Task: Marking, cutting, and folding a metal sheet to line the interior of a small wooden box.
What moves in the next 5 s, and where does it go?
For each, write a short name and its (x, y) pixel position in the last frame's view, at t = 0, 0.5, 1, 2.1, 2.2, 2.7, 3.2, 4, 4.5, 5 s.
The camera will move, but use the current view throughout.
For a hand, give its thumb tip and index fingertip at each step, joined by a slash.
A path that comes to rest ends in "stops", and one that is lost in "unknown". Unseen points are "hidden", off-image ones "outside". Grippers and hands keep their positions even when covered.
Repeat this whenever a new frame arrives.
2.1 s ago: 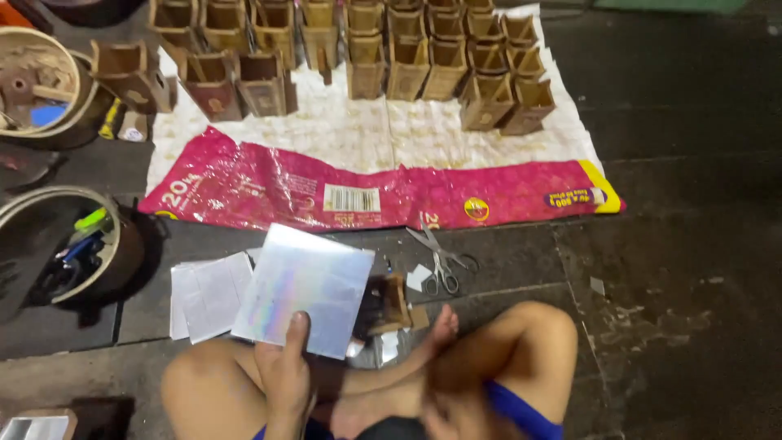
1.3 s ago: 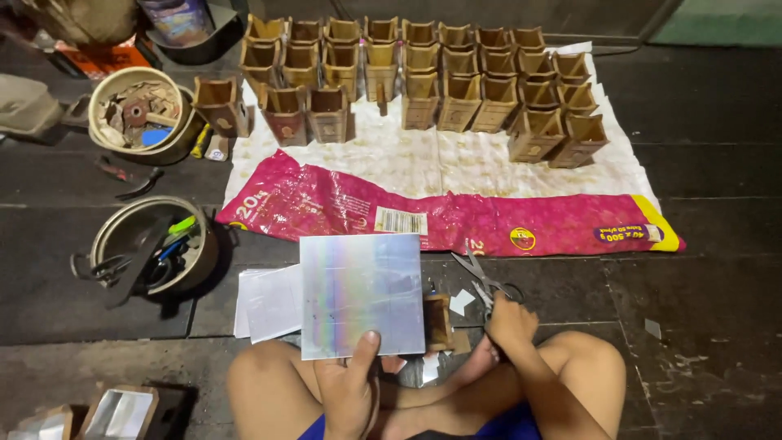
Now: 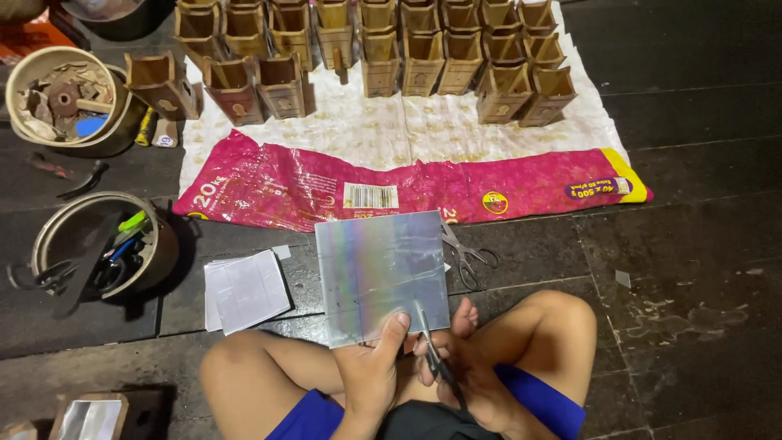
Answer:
shiny iridescent metal sheet: (382, 279) (387, 278) (385, 277) (386, 276) (386, 276) (391, 277) (392, 278) (391, 278) (377, 275) (405, 250)
left hand: (404, 320)/(350, 267) (406, 319)/(376, 282) (406, 320)/(361, 274) (407, 320)/(368, 276) (406, 319)/(370, 278) (409, 320)/(367, 275) (410, 320)/(389, 291) (410, 323)/(380, 282) (399, 326)/(404, 325) (373, 301)/(369, 284)
right hand: (435, 390)/(419, 354) (438, 387)/(426, 349) (435, 390)/(432, 351) (435, 385)/(428, 355) (434, 384)/(428, 354) (435, 387)/(429, 356) (435, 388)/(426, 357) (434, 388)/(430, 358) (432, 395)/(422, 365) (440, 408)/(427, 368)

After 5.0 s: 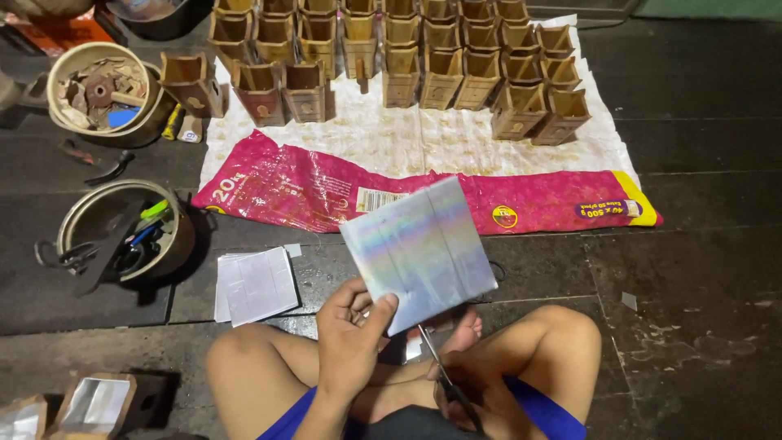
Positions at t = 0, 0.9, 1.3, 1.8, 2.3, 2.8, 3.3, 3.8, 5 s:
shiny iridescent metal sheet: (419, 254) (433, 263) (435, 263) (438, 260) (441, 264) (443, 264) (447, 268) (442, 264) (427, 268)
black-handled scissors: (440, 368) (441, 354) (442, 354) (445, 361) (449, 360) (451, 354) (453, 354) (452, 356) (447, 357)
left hand: (386, 302)/(383, 286) (411, 316)/(405, 293) (413, 317)/(407, 297) (415, 317)/(407, 298) (419, 320)/(411, 301) (423, 319)/(413, 304) (426, 320)/(415, 307) (424, 320)/(413, 308) (411, 316)/(405, 300)
right hand: (447, 412)/(435, 373) (444, 385)/(425, 361) (444, 391)/(430, 362) (445, 396)/(439, 363) (447, 392)/(437, 365) (449, 389)/(437, 360) (453, 389)/(438, 361) (447, 386)/(438, 360) (445, 390)/(439, 354)

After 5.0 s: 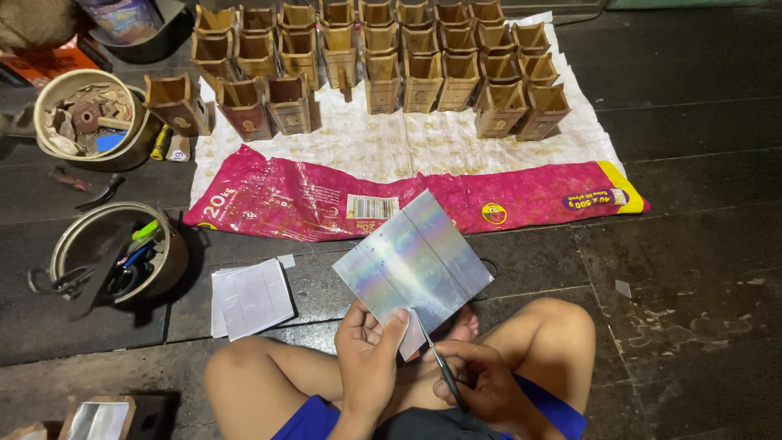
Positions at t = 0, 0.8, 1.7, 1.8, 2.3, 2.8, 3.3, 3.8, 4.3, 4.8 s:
shiny iridescent metal sheet: (414, 271) (414, 276) (365, 262) (381, 266) (395, 270) stops
black-handled scissors: (440, 359) (459, 350) (440, 361) (440, 356) (441, 348) (443, 349) (444, 351) stops
left hand: (400, 320)/(393, 305) (404, 320)/(384, 286) (381, 301)/(379, 303) (394, 306)/(393, 308) (408, 311)/(409, 317) stops
right hand: (439, 392)/(431, 357) (450, 370)/(451, 331) (451, 366)/(428, 361) (437, 383)/(425, 352) (443, 386)/(424, 349) (445, 384)/(423, 349) (443, 385)/(423, 352) (443, 364)/(424, 353) (439, 384)/(425, 356) (436, 391)/(424, 358)

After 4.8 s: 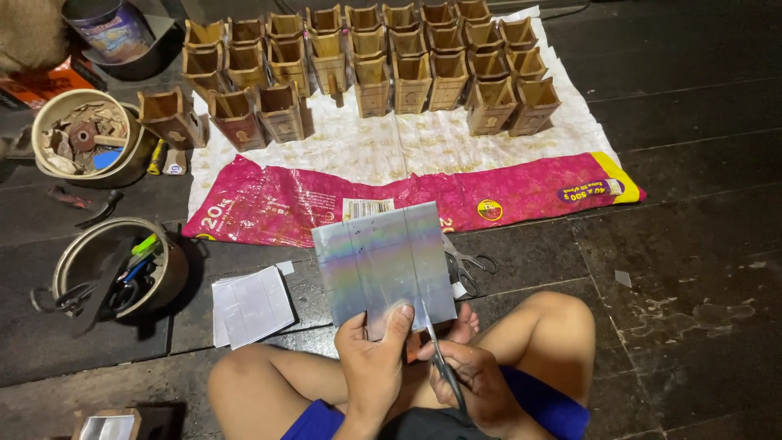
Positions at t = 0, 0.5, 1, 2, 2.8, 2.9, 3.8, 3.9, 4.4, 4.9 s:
shiny iridescent metal sheet: (385, 271) (390, 273) (390, 273) (390, 274) (367, 267) (397, 268) (431, 259) (417, 254) (436, 259) (435, 257)
black-handled scissors: (439, 354) (441, 351) (442, 350) (442, 351) (469, 325) (466, 317) (433, 348) (436, 363) (438, 349) (437, 347)
left hand: (405, 313)/(407, 320) (409, 316)/(412, 319) (410, 315)/(413, 321) (410, 316)/(411, 321) (380, 312)/(374, 300) (388, 318)/(378, 300) (397, 312)/(400, 299) (391, 307)/(394, 295) (406, 311)/(407, 300) (407, 311)/(407, 298)
right hand: (433, 390)/(420, 359) (441, 384)/(422, 354) (444, 381)/(423, 352) (438, 385)/(423, 358) (459, 353)/(444, 323) (462, 335)/(447, 307) (430, 393)/(418, 341) (440, 407)/(418, 360) (434, 366)/(418, 346) (440, 351)/(415, 346)

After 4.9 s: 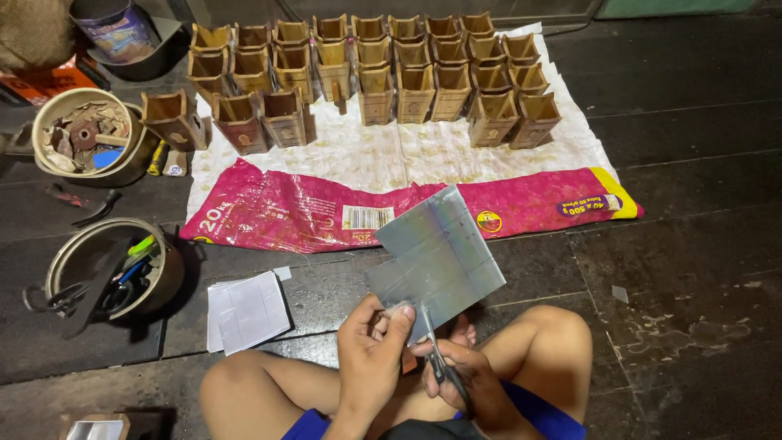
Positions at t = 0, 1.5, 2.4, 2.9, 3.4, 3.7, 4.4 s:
shiny iridescent metal sheet: (437, 264) (438, 261) (441, 263) (440, 262) (425, 260) (426, 272) (419, 283)
black-handled scissors: (437, 354) (442, 353) (444, 355) (444, 354) (440, 355) (513, 307) (470, 298)
left hand: (409, 317)/(409, 304) (413, 316)/(412, 305) (415, 318)/(414, 303) (414, 317)/(413, 313) (401, 310)/(403, 306) (386, 301)/(392, 294) (422, 336)/(414, 305)
right hand: (440, 359)/(415, 353) (440, 383)/(422, 355) (442, 385)/(422, 354) (442, 388)/(427, 359) (438, 384)/(421, 352) (485, 334)/(481, 300) (457, 316)/(456, 294)

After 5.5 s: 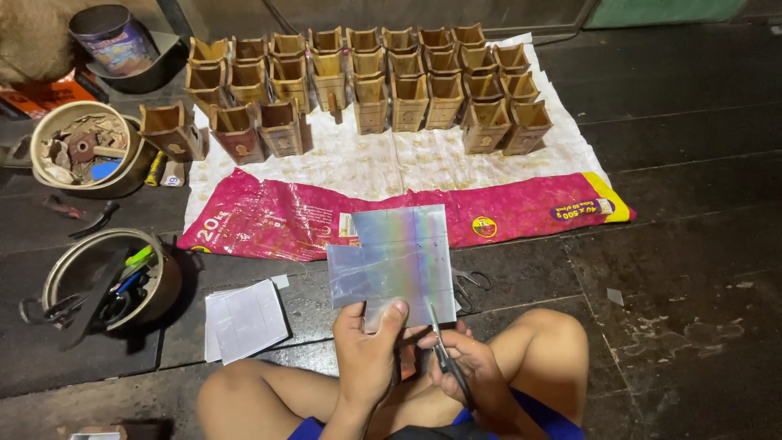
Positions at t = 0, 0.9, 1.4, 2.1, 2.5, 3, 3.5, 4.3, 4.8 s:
shiny iridescent metal sheet: (393, 268) (399, 267) (396, 267) (399, 271) (399, 271) (397, 272) (393, 271) (423, 277) (433, 271)
black-handled scissors: (440, 346) (441, 346) (441, 348) (444, 347) (443, 347) (443, 350) (441, 347) (435, 364) (440, 356)
left hand: (398, 309)/(396, 302) (405, 307)/(405, 299) (403, 307)/(399, 300) (407, 310)/(406, 304) (407, 310)/(407, 304) (405, 311)/(404, 303) (408, 321)/(395, 305) (403, 319)/(402, 293) (407, 314)/(409, 289)
right hand: (443, 360)/(424, 346) (442, 358)/(425, 344) (436, 381)/(427, 350) (441, 377)/(427, 347) (439, 376)/(428, 350) (438, 378)/(428, 355) (437, 377)/(426, 352) (433, 391)/(419, 368) (446, 356)/(424, 354)

